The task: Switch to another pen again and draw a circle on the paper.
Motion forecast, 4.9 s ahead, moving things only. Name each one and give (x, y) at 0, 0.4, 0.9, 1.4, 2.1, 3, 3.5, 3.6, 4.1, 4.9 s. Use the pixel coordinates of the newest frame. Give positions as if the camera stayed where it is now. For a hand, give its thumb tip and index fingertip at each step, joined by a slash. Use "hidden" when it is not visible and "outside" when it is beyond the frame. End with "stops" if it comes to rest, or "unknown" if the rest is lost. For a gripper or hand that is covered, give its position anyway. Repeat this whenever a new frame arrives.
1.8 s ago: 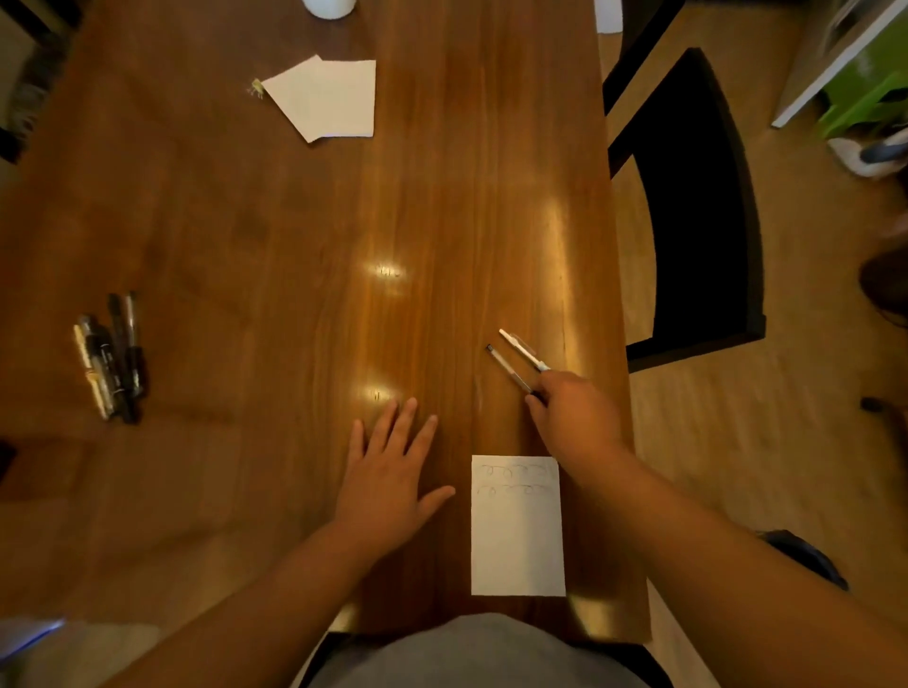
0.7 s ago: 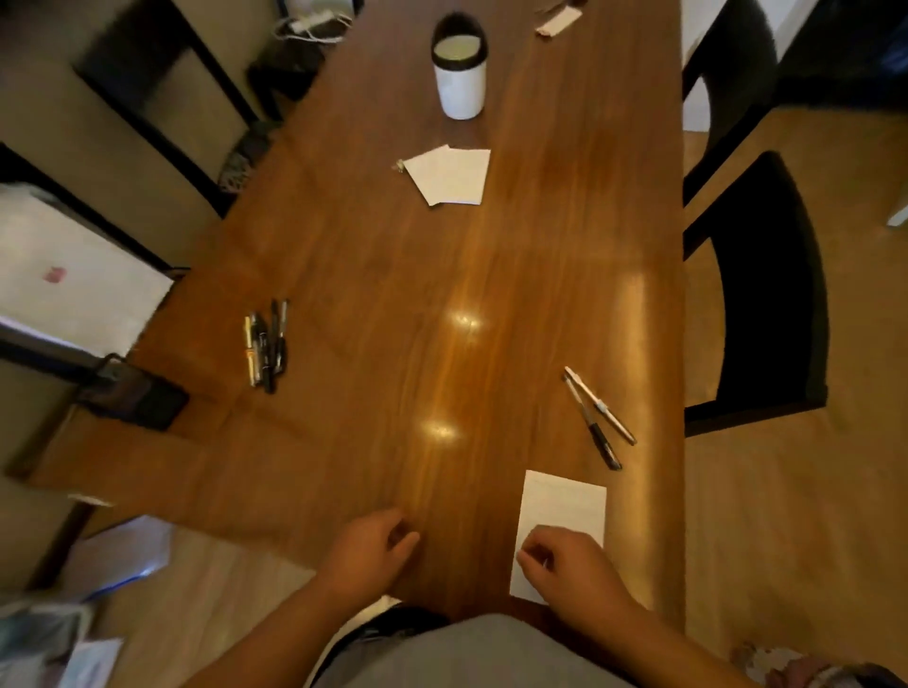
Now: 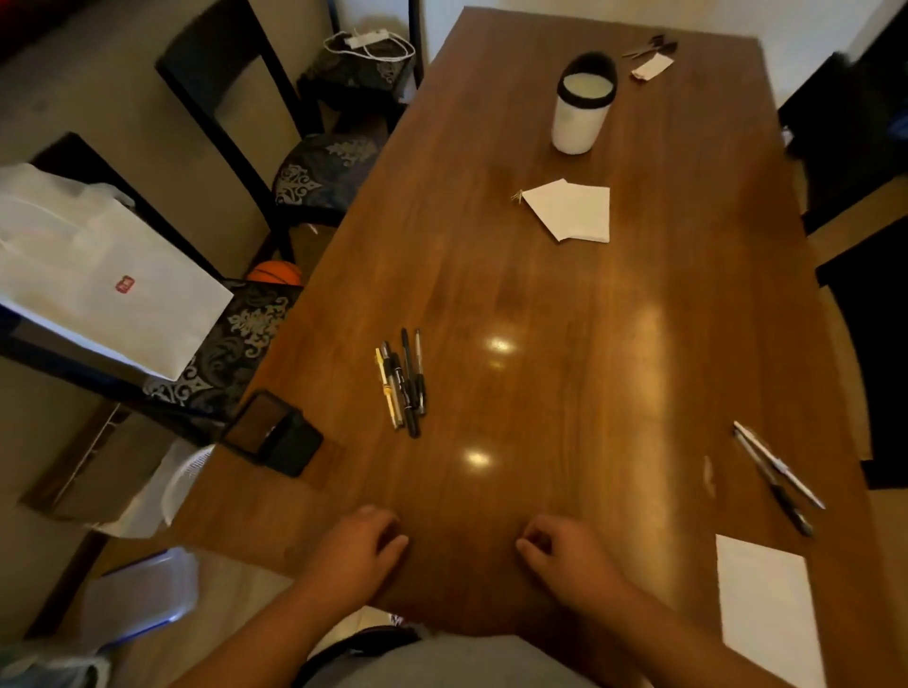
clear gel pen with black grip: (420, 373) (420, 373) (422, 369) (442, 385) (544, 565) (844, 662) outside outside (898, 636) (791, 610)
clear gel pen cap: hidden hidden hidden hidden hidden hidden outside outside (760, 679) hidden
left hand: (407, 534)/(405, 528) (382, 497)/(389, 433) (380, 500)/(387, 436) (380, 500)/(387, 435) (470, 530)/(487, 517) (824, 678)/(810, 653) outside outside (761, 678)/(752, 683) outside/(765, 656)
right hand: (515, 541)/(523, 551) (428, 424)/(432, 430) (423, 367)/(427, 377) (437, 388)/(443, 392) (534, 553)/(526, 563) (835, 637)/(834, 661) outside outside (878, 624)/(876, 636) (779, 611)/(792, 614)

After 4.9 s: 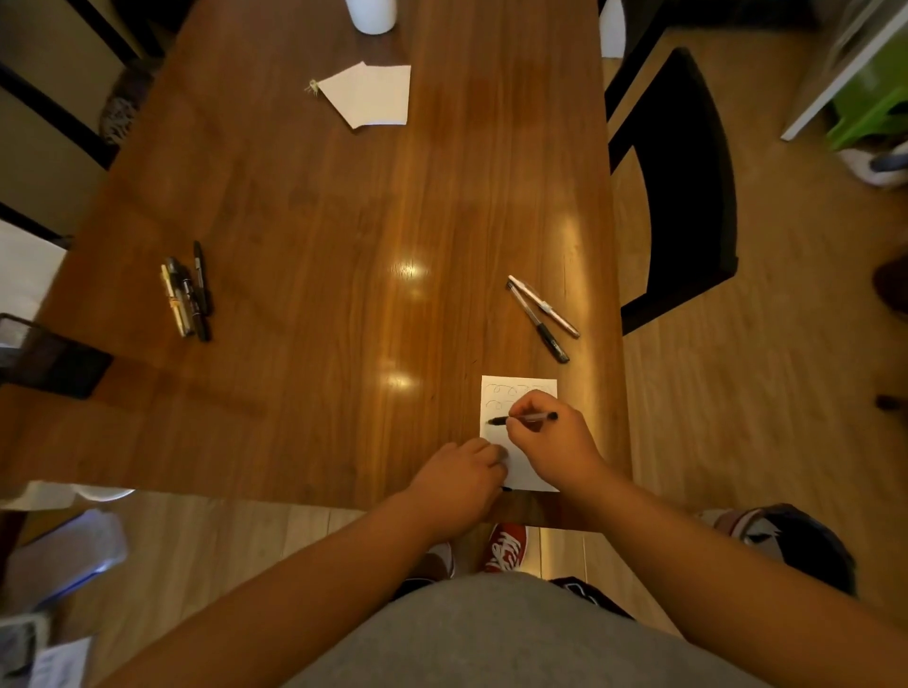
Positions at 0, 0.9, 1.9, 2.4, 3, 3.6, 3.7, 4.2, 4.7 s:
clear gel pen with black grip: (522, 418) (531, 421) (550, 427) (567, 417) (573, 426) (594, 419) (595, 422) (601, 419) (630, 422)
left hand: (499, 484)/(509, 461) (516, 485)/(513, 470) (524, 486)/(522, 470) (530, 489)/(527, 465) (539, 493)/(533, 476) (546, 494)/(543, 473) (549, 492)/(546, 471) (548, 493)/(544, 471) (553, 486)/(549, 467)
right hand: (508, 420)/(510, 418) (515, 422)/(516, 419) (531, 426)/(533, 423) (546, 419)/(548, 415) (549, 427)/(550, 425) (568, 420)/(569, 419) (568, 422)/(569, 422) (573, 418)/(574, 418) (596, 420)/(597, 420)

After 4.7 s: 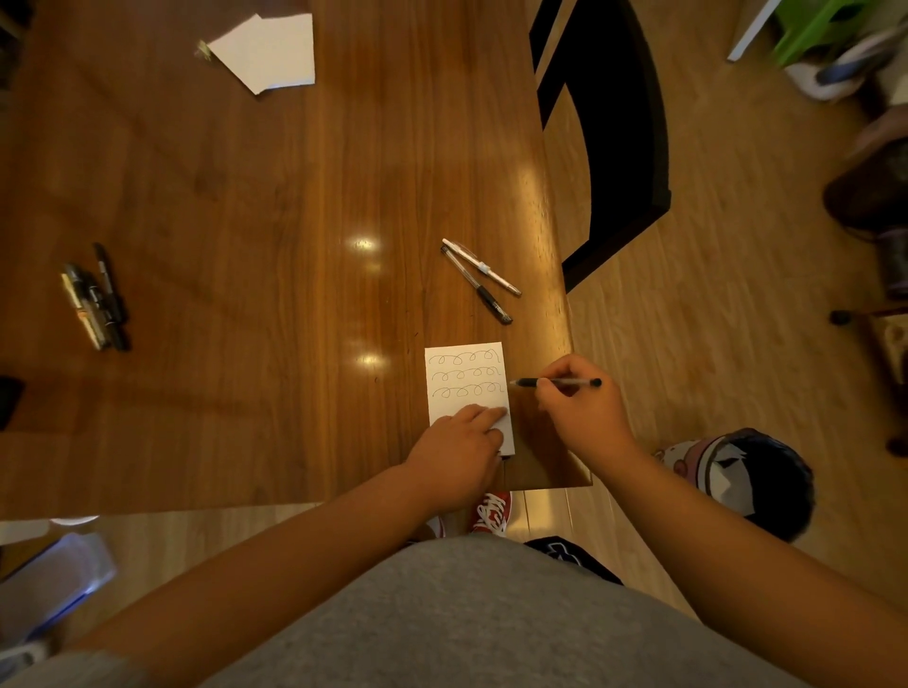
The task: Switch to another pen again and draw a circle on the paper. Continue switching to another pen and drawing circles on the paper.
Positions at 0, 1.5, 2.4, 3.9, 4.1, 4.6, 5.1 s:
clear gel pen with black grip: (556, 382) (502, 307) (488, 262) stops
slim all-black pen: (109, 282) (109, 282) (109, 282) (109, 282) (109, 282) (108, 282) (138, 286)
left hand: (503, 452)/(501, 433) (471, 352)/(474, 353) (416, 353)/(400, 324) (66, 458)/(77, 455) (67, 430)/(74, 398) (88, 431)/(82, 378) (86, 432)/(80, 380)
right hand: (539, 380)/(538, 381) (485, 305)/(483, 320) (485, 271)/(492, 261) (200, 429)/(210, 435) (135, 395)/(141, 400) (91, 282)/(106, 288) (122, 290)/(127, 292)

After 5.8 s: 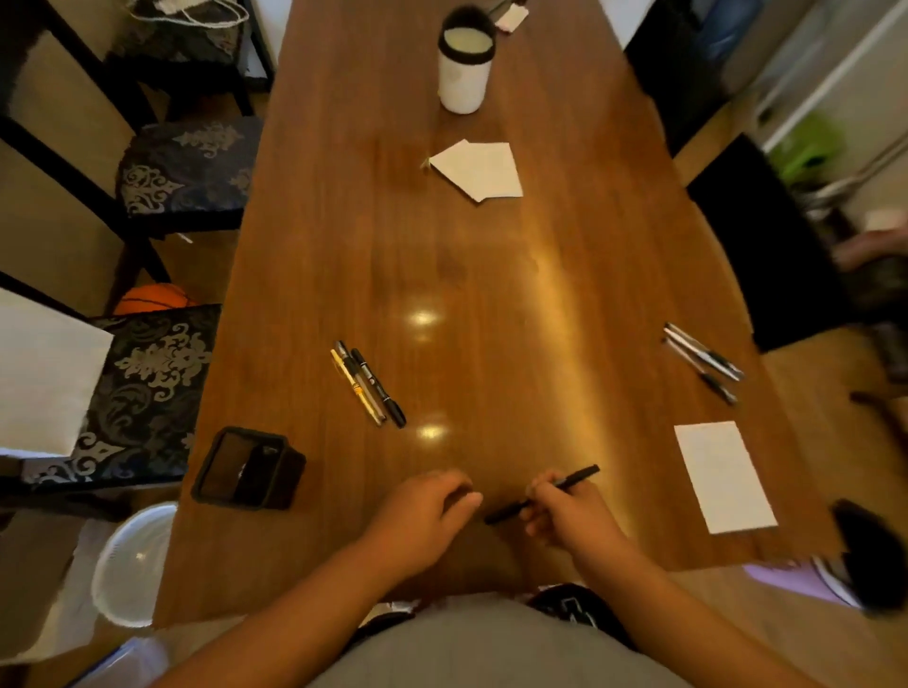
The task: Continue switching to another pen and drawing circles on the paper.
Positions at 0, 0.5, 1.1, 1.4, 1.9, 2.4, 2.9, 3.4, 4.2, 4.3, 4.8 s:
slim all-black pen: (542, 495) (647, 489) (768, 498) (790, 505) (818, 458) (764, 479) (745, 482) (745, 471) (753, 476) (758, 474) (773, 481)
black pen cap: (499, 515) (618, 506) (758, 528) (784, 533) (713, 503) (749, 544) (742, 558) (748, 550) (748, 554) (753, 554) (759, 553)
left hand: (481, 493)/(480, 487) (631, 518)/(611, 511) (771, 527)/(777, 547) (788, 531)/(803, 559) (705, 494)/(718, 525) (756, 542)/(730, 525) (749, 554)/(729, 534) (755, 547)/(731, 527) (758, 552)/(729, 537) (761, 552)/(732, 536) (766, 550)/(734, 537)
right hand: (527, 490)/(527, 499) (640, 479)/(637, 488) (774, 488)/(771, 506) (785, 499)/(802, 515) (808, 451)/(813, 460) (756, 480)/(762, 479) (737, 485)/(744, 481) (739, 474)/(748, 473) (748, 478)/(758, 477) (751, 478)/(760, 475) (763, 484)/(776, 483)

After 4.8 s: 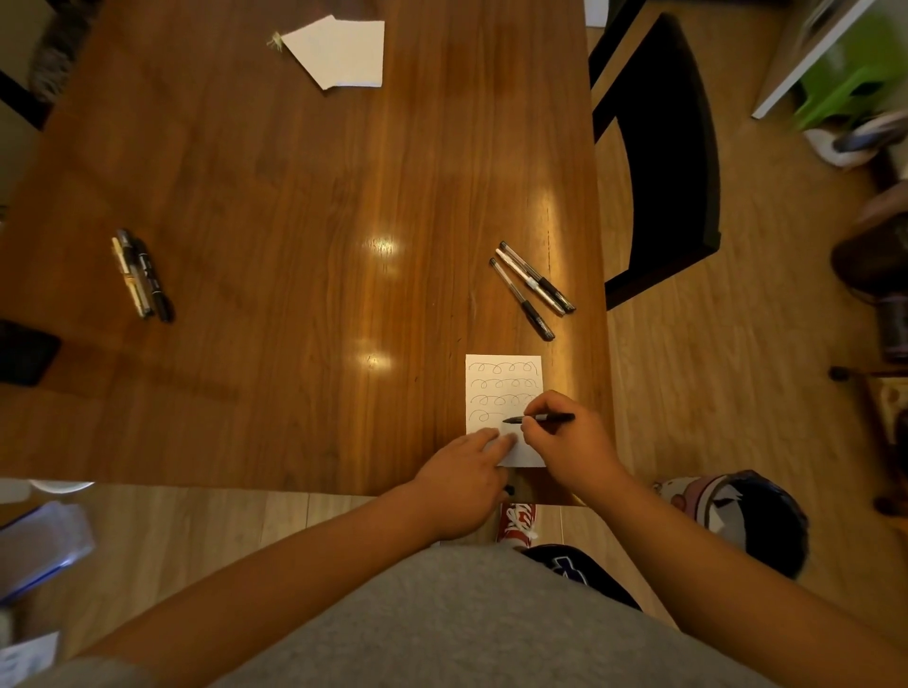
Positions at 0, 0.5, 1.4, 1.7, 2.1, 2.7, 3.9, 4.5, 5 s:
slim all-black pen: (539, 418) (544, 410) (560, 413) (574, 415) (570, 416) (596, 417) (582, 375) (538, 328) (497, 311)
black pen cap: (509, 489) (512, 485) (521, 486) (526, 483) (527, 482) (529, 475) (536, 394) (501, 357) hidden
left hand: (510, 487)/(499, 472) (514, 482)/(504, 467) (524, 486)/(513, 475) (529, 482)/(519, 468) (529, 480)/(519, 466) (532, 474)/(520, 460) (529, 397)/(538, 415) (497, 355)/(510, 370) (447, 415)/(432, 359)
right hand: (521, 419)/(523, 417) (528, 411)/(528, 408) (543, 413)/(543, 410) (556, 412)/(556, 411) (553, 415)/(553, 414) (580, 413)/(577, 415) (570, 369)/(556, 377) (506, 338)/(498, 349) (497, 317)/(504, 322)

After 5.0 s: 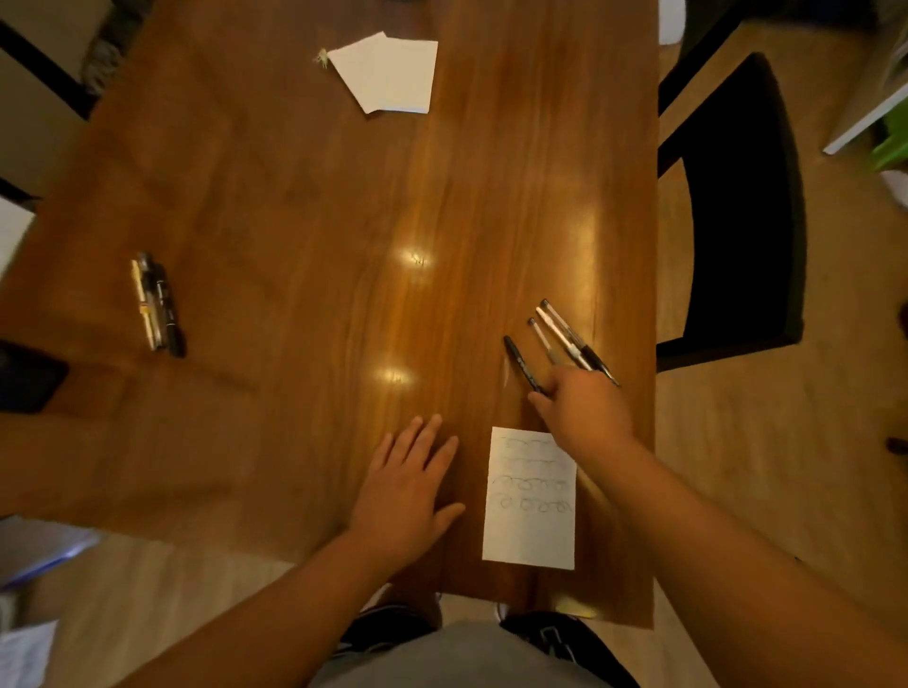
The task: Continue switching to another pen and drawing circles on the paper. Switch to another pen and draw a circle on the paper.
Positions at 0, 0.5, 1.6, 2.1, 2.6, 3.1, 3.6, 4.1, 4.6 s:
slim all-black pen: (532, 380) (540, 372) (551, 372) stops
black marker with white lettering: (167, 309) (167, 309) (167, 309) (167, 309) (167, 301) (218, 340) (241, 444) (315, 473) (488, 529)
left hand: (465, 497)/(455, 428) (467, 490)/(453, 429) (193, 465)/(205, 461) (165, 442)/(169, 371) (165, 443)/(171, 374) (167, 443)/(170, 373) (163, 431)/(174, 407) (250, 486)/(264, 466) (436, 540)/(434, 551)
right hand: (531, 388)/(539, 393) (545, 385)/(552, 381) (318, 463)/(324, 473) (187, 345)/(195, 353) (159, 300)/(174, 303) (210, 341)/(219, 345) (224, 447)/(229, 457) (295, 460)/(290, 467) (458, 512)/(450, 526)

